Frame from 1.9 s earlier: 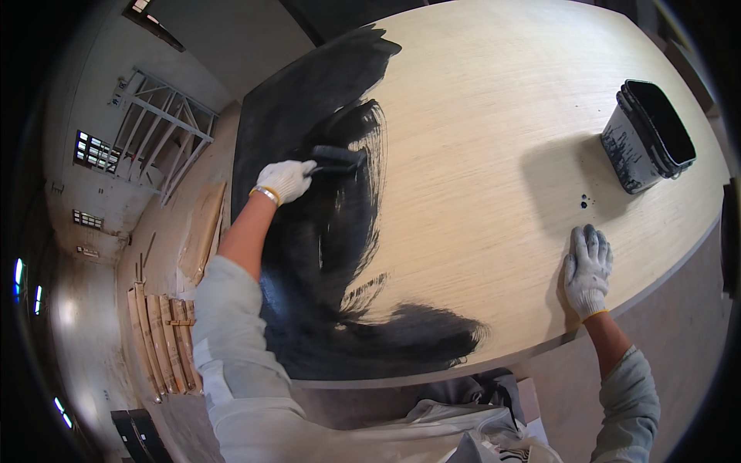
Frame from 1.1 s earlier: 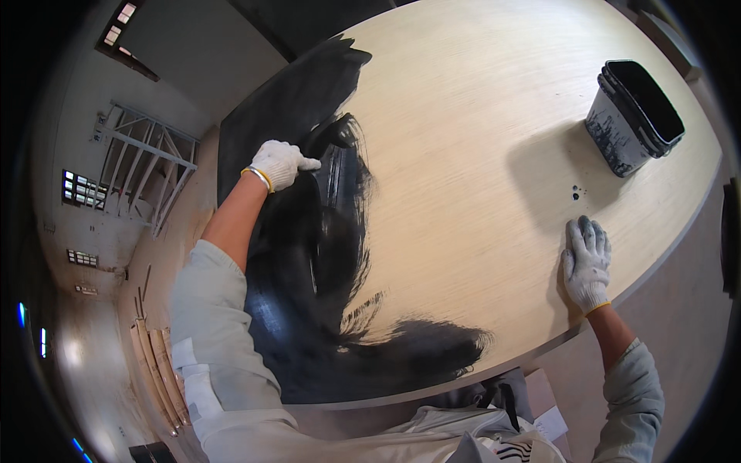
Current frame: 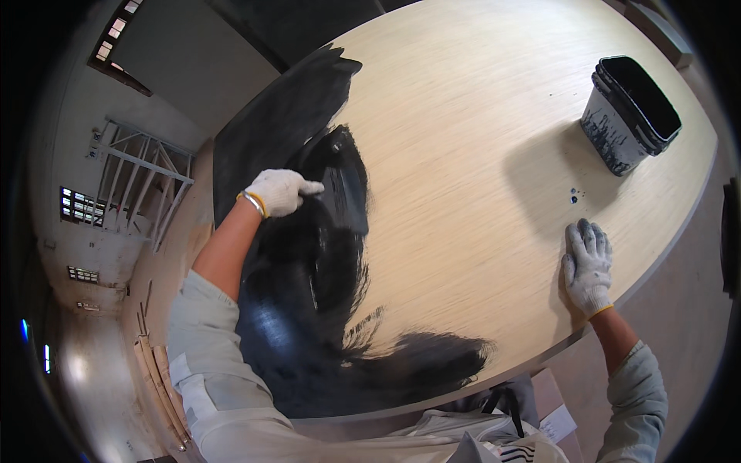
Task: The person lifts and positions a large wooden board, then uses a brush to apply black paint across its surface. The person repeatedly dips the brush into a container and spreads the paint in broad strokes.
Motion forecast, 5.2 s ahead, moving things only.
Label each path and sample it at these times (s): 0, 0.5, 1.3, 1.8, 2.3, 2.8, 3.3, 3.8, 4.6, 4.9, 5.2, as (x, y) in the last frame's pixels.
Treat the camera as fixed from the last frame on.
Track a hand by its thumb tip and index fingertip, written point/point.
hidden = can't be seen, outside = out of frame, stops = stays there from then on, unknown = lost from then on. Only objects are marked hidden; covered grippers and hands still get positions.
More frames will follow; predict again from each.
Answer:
wide black paint brush: (340, 198) (320, 137) (319, 139) (348, 162) (329, 232) (356, 247) (356, 235) (339, 290) (306, 305) (310, 303) (332, 297)
left hand: (296, 199)/(317, 186) (298, 153)/(294, 158) (301, 155)/(300, 154) (317, 178)/(319, 175) (297, 255)/(305, 243) (306, 259)/(321, 240) (312, 257)/(328, 238) (294, 303)/(310, 283) (270, 316)/(286, 303) (268, 304)/(289, 294) (292, 313)/(310, 299)
right hand: (571, 259)/(574, 226) (570, 259)/(575, 228) (565, 256)/(570, 224) (568, 255)/(573, 224) (567, 249)/(570, 218) (568, 248)/(572, 218) (567, 247)/(571, 217) (572, 244)/(574, 215) stops

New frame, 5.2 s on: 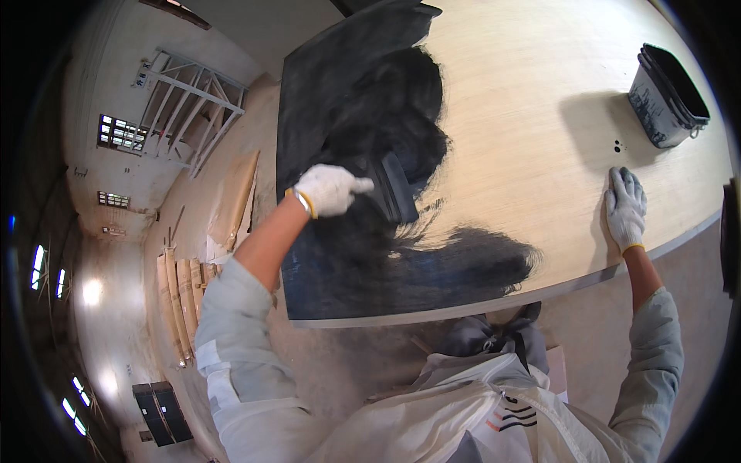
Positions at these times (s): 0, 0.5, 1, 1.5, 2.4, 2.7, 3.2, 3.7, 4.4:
wide black paint brush: (391, 190) (416, 221) (410, 276) (436, 243) (432, 242) (421, 217) (444, 218) (453, 211) (441, 191)
left hand: (349, 198)/(369, 190) (375, 242)/(388, 227) (383, 311)/(383, 291) (407, 273)/(403, 264) (413, 275)/(409, 251) (400, 245)/(401, 225) (408, 238)/(410, 220) (406, 227)/(415, 212) (408, 206)/(418, 189)
right hand: (613, 192)/(618, 168) (614, 191)/(617, 168) (604, 194)/(608, 168) (600, 196)/(602, 170) stops

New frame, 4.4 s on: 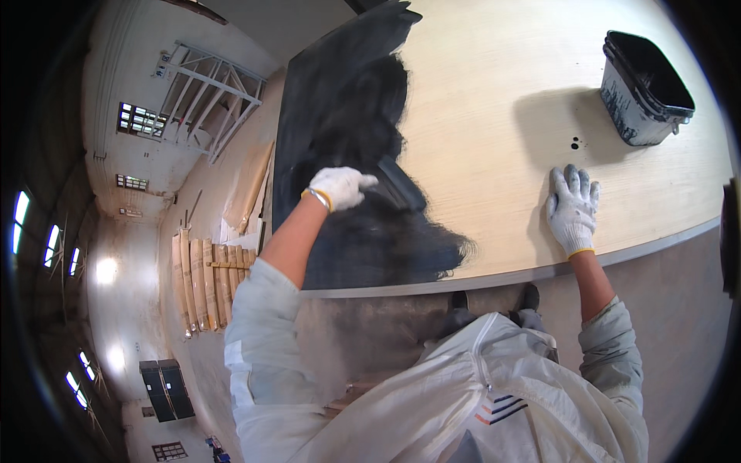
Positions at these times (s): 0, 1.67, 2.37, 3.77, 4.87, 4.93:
wide black paint brush: (396, 185) (377, 192) (306, 168) (484, 236) (672, 58) (673, 55)
left hand: (365, 196)/(378, 182) (348, 208)/(360, 198) (286, 187)/(295, 174) (484, 280)/(470, 254) (625, 172)/(614, 165) (626, 125)/(612, 126)
right hand: (556, 197)/(560, 170) (575, 196)/(574, 169) (579, 199)/(577, 171) (560, 208)/(558, 175) (693, 138)/(691, 94) unknown

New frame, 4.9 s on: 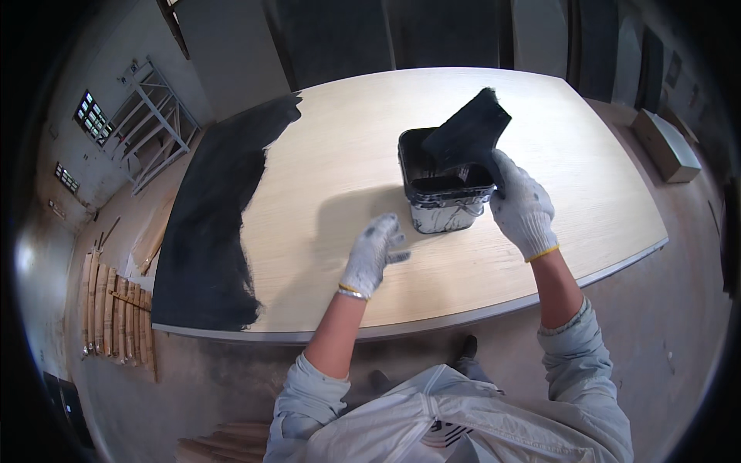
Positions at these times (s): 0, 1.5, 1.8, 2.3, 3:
wide black paint brush: (470, 134) (604, 188) (607, 189) (573, 178) (517, 165)
paint-stained plastic bucket: (447, 184) (627, 177) (625, 174) (613, 184) (613, 184)
left hand: (390, 216)/(394, 217) (614, 196)/(606, 203) (606, 204)/(594, 208) (442, 268)/(433, 255) (333, 300)/(326, 292)
right hand: (500, 192)/(498, 151) (617, 189)/(616, 189) (619, 189)/(618, 189) (644, 184)/(640, 180) (532, 178)/(527, 168)

